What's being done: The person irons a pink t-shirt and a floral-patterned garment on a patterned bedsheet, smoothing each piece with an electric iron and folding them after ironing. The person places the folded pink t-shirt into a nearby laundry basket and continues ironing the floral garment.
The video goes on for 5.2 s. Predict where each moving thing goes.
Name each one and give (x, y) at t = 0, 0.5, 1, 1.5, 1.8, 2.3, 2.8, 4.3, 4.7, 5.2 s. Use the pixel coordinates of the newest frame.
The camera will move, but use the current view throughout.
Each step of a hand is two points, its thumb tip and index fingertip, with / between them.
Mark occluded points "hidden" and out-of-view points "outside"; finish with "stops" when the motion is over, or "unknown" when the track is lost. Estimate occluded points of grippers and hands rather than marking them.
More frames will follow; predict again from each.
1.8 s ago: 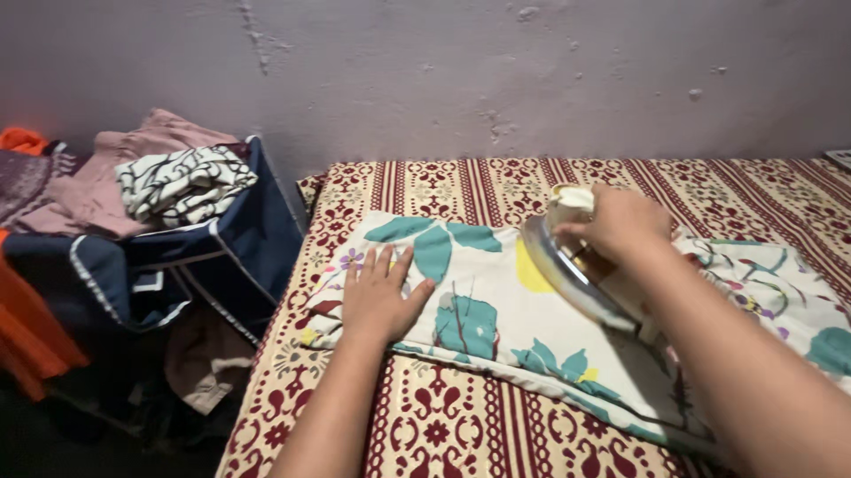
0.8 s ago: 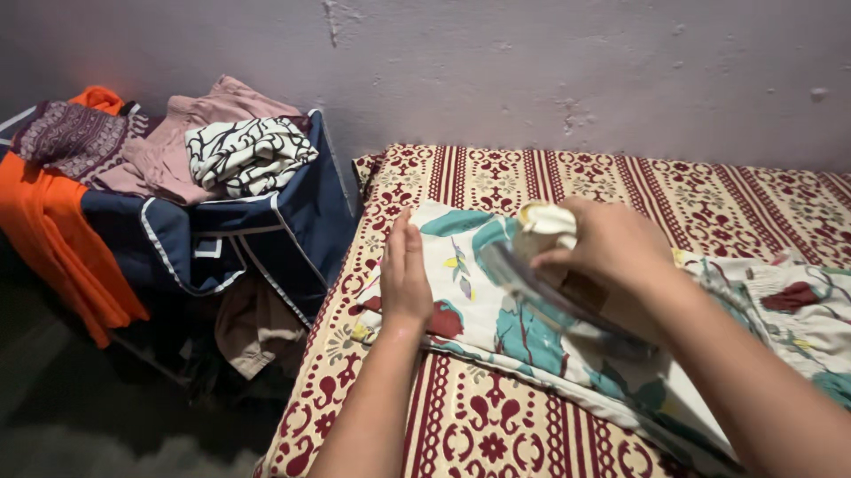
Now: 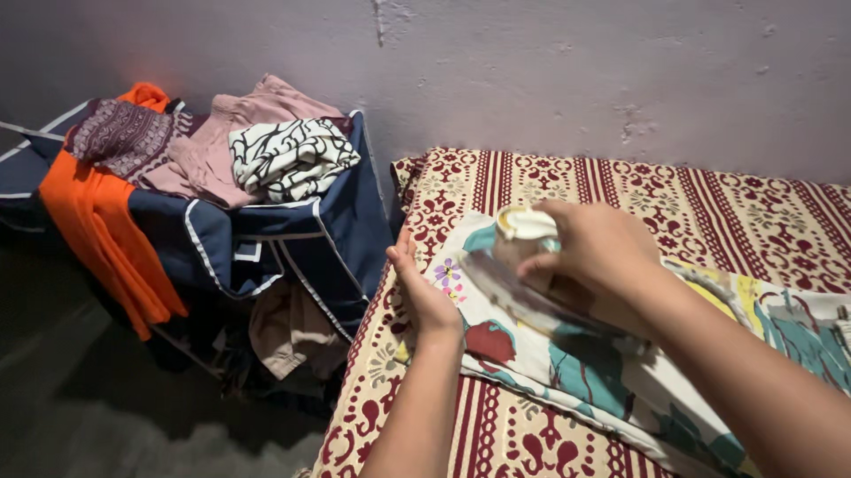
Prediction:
white and chrome electric iron: (543, 276) (525, 271) (517, 233) (505, 299) (500, 264) (641, 309) (671, 369) (767, 306) (777, 424) (727, 312)
left hand: (389, 252)/(409, 222) (377, 248)/(396, 223) (325, 253)/(342, 224) (294, 274)/(298, 245) (326, 246)/(306, 224) (500, 288)/(471, 243) (498, 292)/(469, 250) (537, 315)/(505, 265) (535, 318)/(506, 268) (529, 311)/(505, 268)
right hand: (523, 275)/(538, 208) (506, 276)/(518, 214) (483, 220)/(509, 165) (485, 305)/(493, 232) (473, 263)/(487, 207) (613, 305)/(641, 251) (650, 366)/(675, 303) (732, 280)/(779, 237) (761, 418)/(777, 345) (699, 291)/(733, 253)

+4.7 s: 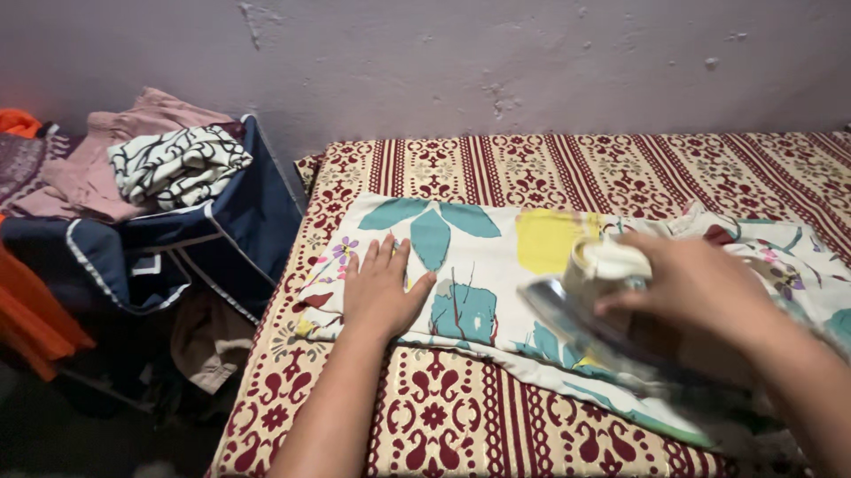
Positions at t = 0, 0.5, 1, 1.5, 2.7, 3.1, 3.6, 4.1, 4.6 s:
white and chrome electric iron: (614, 316) (579, 238) (534, 328) (506, 214) (432, 240) (417, 205) (407, 270) (415, 256) (511, 234)
left hand: (432, 277)/(403, 239) (428, 273)/(404, 239) (397, 246)/(383, 242) (351, 220)/(349, 208) (249, 227)/(301, 200) (245, 221)/(290, 196) (229, 220)/(274, 194) (269, 202)/(306, 187) (422, 253)/(400, 219)
right hand: (599, 313)/(611, 255) (554, 224)/(578, 188) (521, 324)/(533, 260) (479, 199)/(501, 165) (412, 243)/(419, 185) (388, 197)/(400, 144) (387, 271)/(388, 210) (398, 257)/(401, 197) (484, 225)/(501, 176)

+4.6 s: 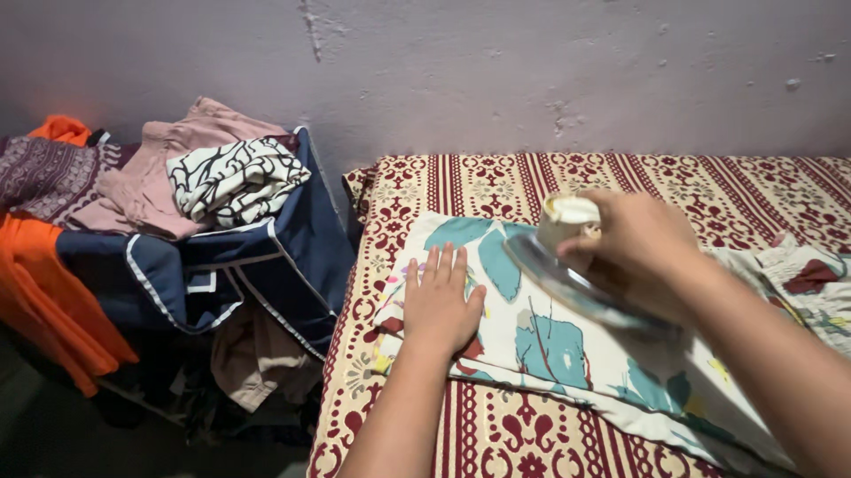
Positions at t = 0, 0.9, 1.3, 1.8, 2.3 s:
white and chrome electric iron: (585, 268) (650, 336) (676, 273) (755, 403) (819, 302)
left hand: (482, 282)/(457, 243) (504, 308)/(480, 262) (503, 307)/(480, 265) (574, 296)/(538, 258) (608, 312)/(580, 266)
right hand: (558, 258)/(573, 205) (627, 314)/(658, 265) (648, 246)/(683, 216) (728, 376)/(778, 325) (783, 262)/(837, 247)

